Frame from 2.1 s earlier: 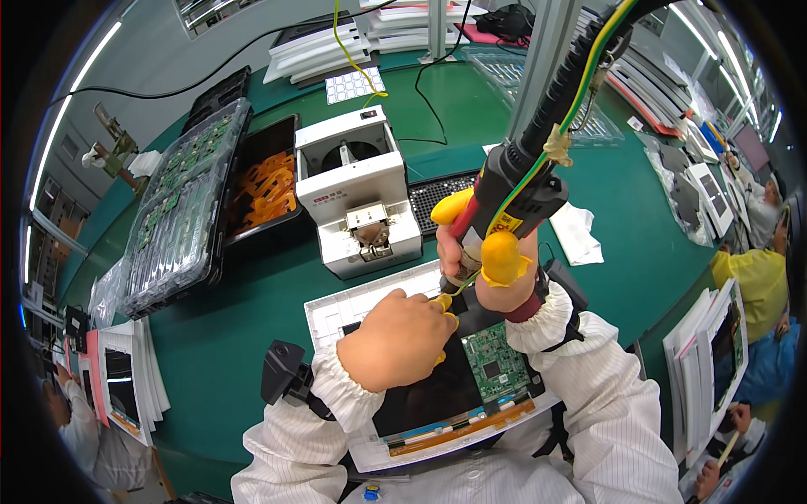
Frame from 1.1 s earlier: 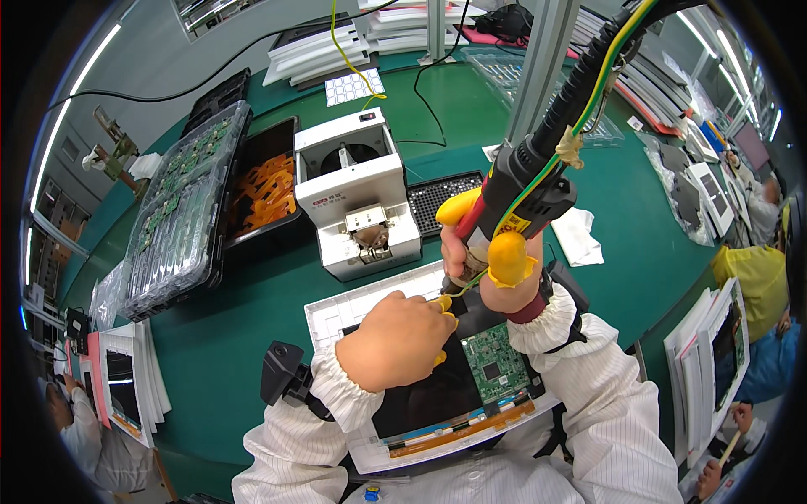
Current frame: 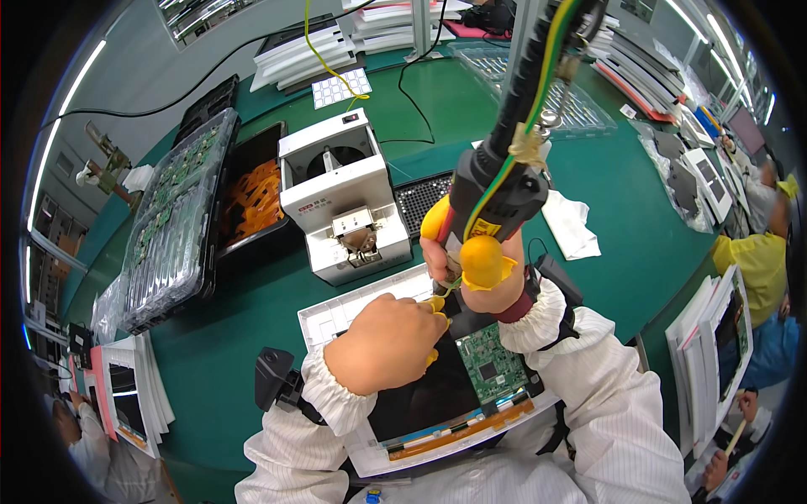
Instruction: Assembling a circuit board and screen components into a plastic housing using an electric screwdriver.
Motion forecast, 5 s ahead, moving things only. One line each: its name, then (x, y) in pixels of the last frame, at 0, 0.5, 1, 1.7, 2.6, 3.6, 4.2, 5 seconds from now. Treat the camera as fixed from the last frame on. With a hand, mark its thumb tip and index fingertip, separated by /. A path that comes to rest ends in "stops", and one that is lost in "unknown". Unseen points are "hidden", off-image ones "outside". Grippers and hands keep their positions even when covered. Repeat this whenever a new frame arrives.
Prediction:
black and red electric screwdriver: (492, 204) (517, 184) (591, 159) (473, 77) (372, 113) (599, 219) (595, 215) (590, 217)
left hand: (417, 356)/(422, 341) (417, 356)/(419, 339) (423, 346)/(425, 330) (443, 344)/(440, 331) (439, 374)/(446, 352) (465, 378)/(463, 351) (465, 373)/(464, 351) (464, 371)/(466, 349)
right hand: (435, 248)/(429, 227) (494, 193)/(453, 187) (597, 178)/(525, 149) (574, 74)/(386, 57) (377, 117)/(323, 146) (620, 226)/(541, 202) (611, 228)/(536, 204) (608, 230)/(532, 211)

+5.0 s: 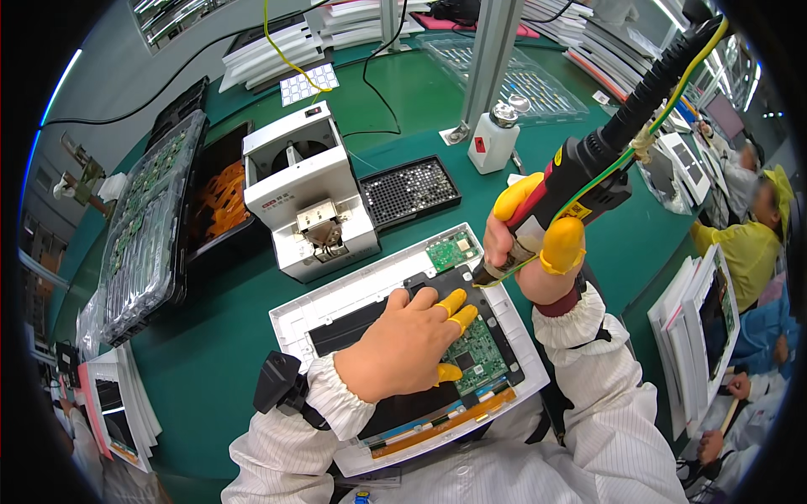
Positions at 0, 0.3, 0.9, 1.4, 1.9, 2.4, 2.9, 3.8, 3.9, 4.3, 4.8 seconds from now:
black and red electric screwdriver: (562, 197) (566, 199) (582, 174) (528, 104) (312, 103) (280, 102) (597, 145) (633, 299) (631, 298) (620, 304) (625, 323)
left hand: (441, 363)/(442, 339) (440, 362)/(443, 340) (446, 368)/(459, 321) (458, 355)/(460, 327) (456, 346)/(468, 325) (444, 355)/(454, 324) (445, 363)/(451, 330) (462, 386)/(473, 354) stops
right hand: (582, 208)/(501, 194) (590, 215)/(503, 196) (618, 193)/(525, 159) (559, 103)/(453, 90) (315, 119)/(274, 119) (248, 139)/(247, 138) (608, 158)/(520, 142) (674, 328)/(572, 276) (674, 329)/(570, 277) (652, 324)/(552, 284) (615, 318)/(566, 312)

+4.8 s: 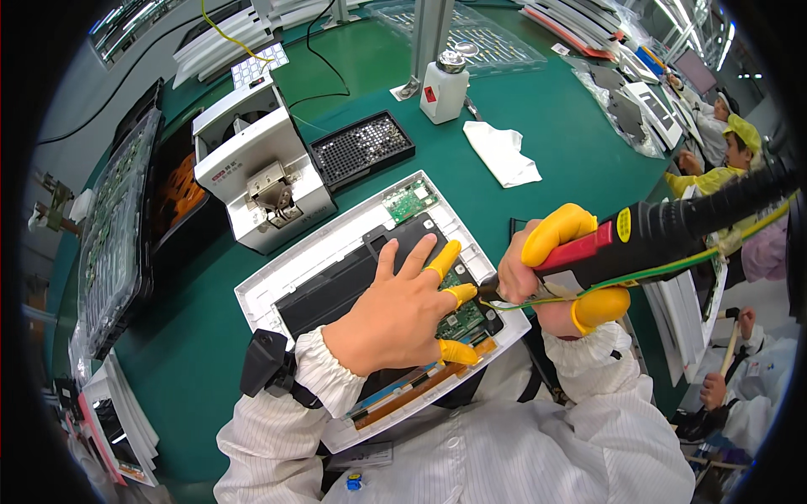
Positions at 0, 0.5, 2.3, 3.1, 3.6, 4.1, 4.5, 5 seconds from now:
black and red electric screwdriver: (603, 249) (609, 243) (242, 56) (642, 293) (615, 291) (621, 287) (612, 288) (614, 297)
left hand: (442, 339)/(443, 303) (441, 340)/(446, 303) (429, 351)/(431, 329) (451, 370)/(457, 345) (448, 376)/(458, 342) stops
right hand: (589, 243)/(535, 246) (640, 274)/(529, 229) (243, 64)/(214, 108) (682, 326)/(568, 274) (657, 305)/(552, 275) (664, 336)/(561, 265) (658, 319)/(548, 276) (632, 318)/(549, 281)

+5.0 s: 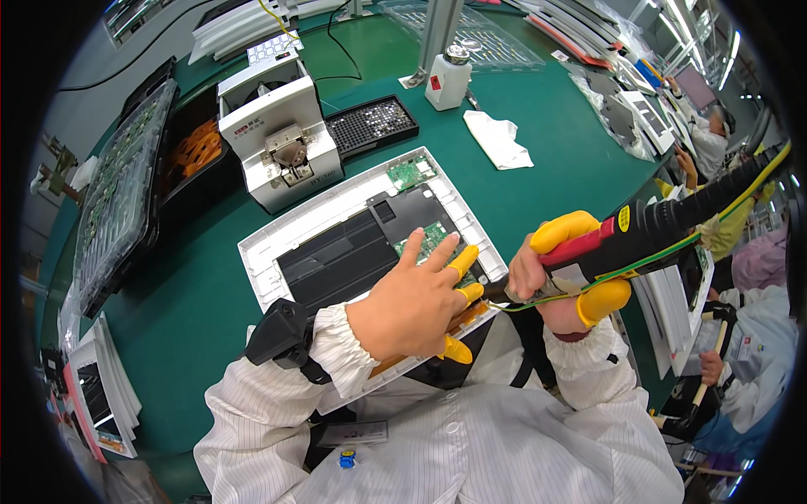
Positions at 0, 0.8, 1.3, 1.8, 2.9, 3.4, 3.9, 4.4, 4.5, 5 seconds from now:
black and red electric screwdriver: (598, 249) (620, 291) (610, 272) (619, 273) (601, 282) (606, 285) (659, 219) outside outside (291, 34)
left hand: (441, 341)/(449, 309) (449, 335)/(463, 302) (457, 332)/(462, 303) (456, 334)/(466, 301) (457, 329)/(465, 302) (460, 329)/(462, 305) (413, 309)/(425, 269) (428, 353)/(419, 347) (426, 347)/(419, 341) (428, 338)/(425, 331)
right hand: (616, 266)/(538, 238) (626, 305)/(560, 284) (664, 320)/(575, 231) (661, 303)/(574, 276) (625, 302)/(560, 283) (624, 299)/(573, 291) (722, 280)/(631, 142) outside outside (291, 28)/(262, 44)

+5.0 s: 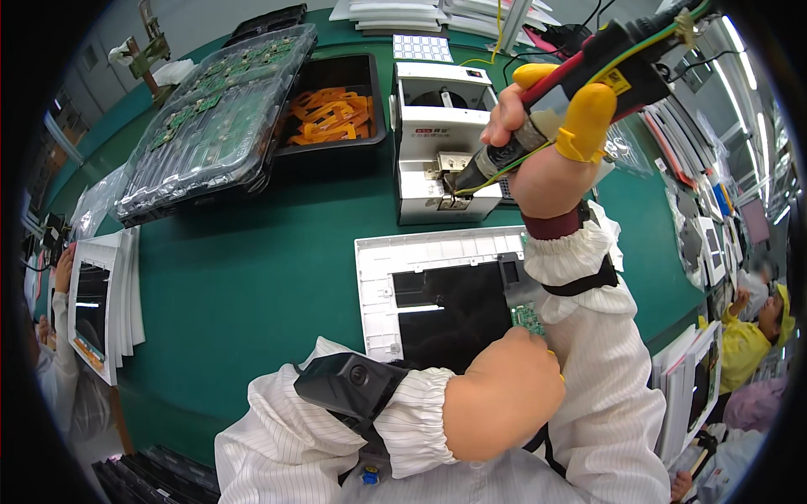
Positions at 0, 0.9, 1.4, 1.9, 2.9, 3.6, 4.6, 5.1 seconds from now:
black and red electric screwdriver: (574, 94) (729, 329) (710, 365) (688, 400) (653, 406) (647, 431) (654, 416) (646, 427)
long orange screen connector strip: (554, 387) (554, 387) (519, 392) (540, 373) hidden hidden hidden hidden
left hand: (521, 401)/(520, 393) (502, 372)/(502, 357) (507, 385)/(520, 366) (516, 373)/(527, 355) (519, 369)/(528, 353) stops
right hand: (585, 95)/(530, 74) (754, 357)/(720, 284) unknown

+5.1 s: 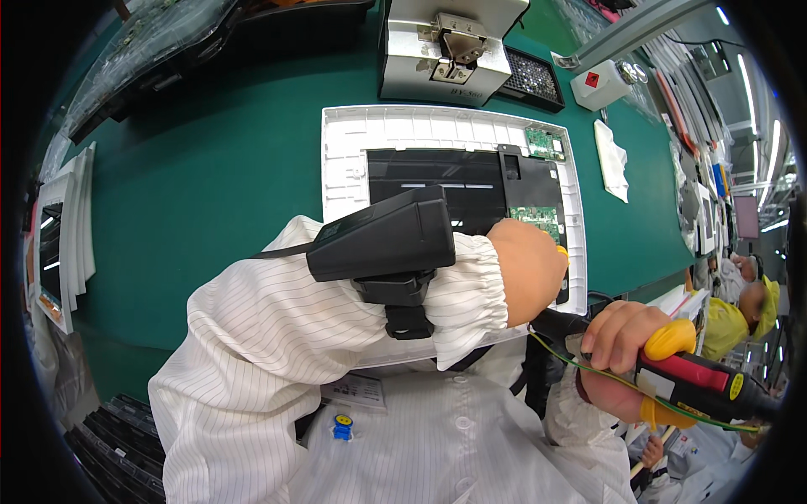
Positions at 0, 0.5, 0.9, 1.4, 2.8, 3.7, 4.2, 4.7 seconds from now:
black and red electric screwdriver: (681, 375) (725, 334) (727, 321) (702, 359) (683, 371) (685, 364) (735, 331) (741, 263)
long orange screen connector strip: hidden hidden hidden hidden hidden hidden (547, 297) (527, 298)
left hand: (520, 290)/(525, 275) (518, 290)/(526, 272) (515, 291)/(526, 274) (514, 290)/(523, 273) (520, 292)/(526, 274) (521, 289)/(526, 273) (494, 289)/(514, 274) (490, 292)/(516, 269)
right hand: (669, 419)/(644, 364) (748, 378)/(730, 268) (762, 348)/(733, 247) (720, 397)/(698, 324) (684, 421)/(630, 366) (678, 406)/(651, 350) (758, 370)/(740, 276) (737, 284)/(720, 233)

